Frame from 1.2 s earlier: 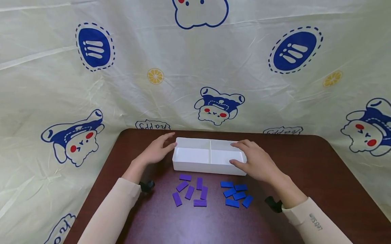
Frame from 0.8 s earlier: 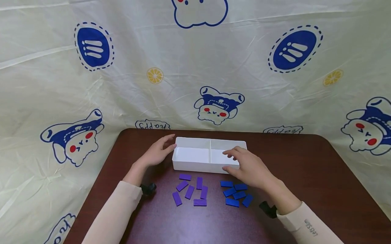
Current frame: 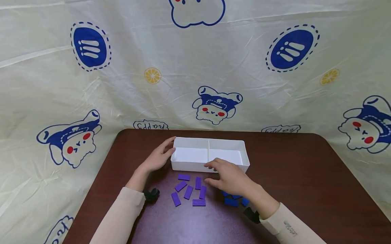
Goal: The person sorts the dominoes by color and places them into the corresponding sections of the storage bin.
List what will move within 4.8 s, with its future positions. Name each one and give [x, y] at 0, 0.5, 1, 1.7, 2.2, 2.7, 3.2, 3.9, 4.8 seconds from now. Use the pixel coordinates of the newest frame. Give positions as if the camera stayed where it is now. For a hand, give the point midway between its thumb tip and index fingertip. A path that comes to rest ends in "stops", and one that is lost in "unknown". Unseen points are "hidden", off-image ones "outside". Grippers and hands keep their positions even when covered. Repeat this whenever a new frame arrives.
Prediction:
right hand: [211, 172] [206, 177] [206, 178] [203, 180] stops

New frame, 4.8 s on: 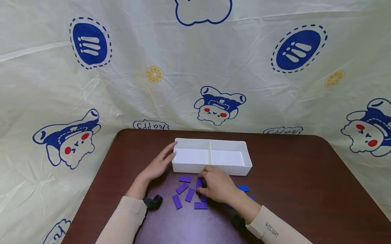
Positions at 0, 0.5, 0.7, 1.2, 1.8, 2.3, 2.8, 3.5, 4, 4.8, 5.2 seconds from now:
purple domino: [199, 184] [199, 181] [199, 179] [198, 172] [200, 160] [201, 155] stops
right hand: [205, 182] [205, 180] [205, 179] [204, 172] [206, 160] [207, 156] [208, 153] [206, 151] [206, 151] stops

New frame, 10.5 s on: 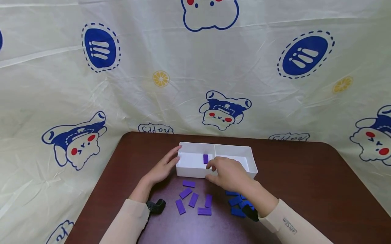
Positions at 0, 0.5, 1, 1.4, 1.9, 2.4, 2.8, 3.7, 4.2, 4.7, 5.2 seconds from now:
purple domino: [208, 201] [208, 201] [208, 201] [208, 201] [208, 201] [208, 201] [209, 200] [207, 198] [206, 197] [206, 190] [205, 182]
right hand: [214, 172] [213, 182] [215, 193] [216, 198] [217, 201] [216, 203] [216, 202] [215, 200] [214, 198] [213, 191] [212, 183]

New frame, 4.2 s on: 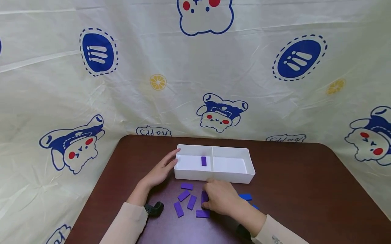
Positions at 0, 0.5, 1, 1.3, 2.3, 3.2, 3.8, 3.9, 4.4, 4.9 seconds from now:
purple domino: [205, 199] [204, 192] [203, 184] [203, 179] [202, 162] [204, 163] [204, 167] stops
right hand: [212, 199] [211, 192] [209, 184] [209, 180] [207, 163] [210, 164] [210, 167] stops

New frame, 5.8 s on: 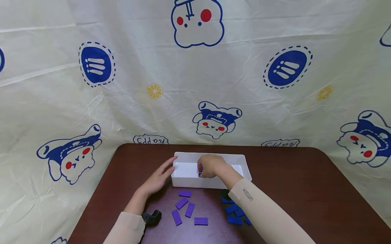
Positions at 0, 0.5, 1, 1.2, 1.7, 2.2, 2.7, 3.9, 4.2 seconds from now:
right hand: [208, 174] [207, 171] [205, 175] [203, 177] [198, 191] [192, 199] [188, 202] stops

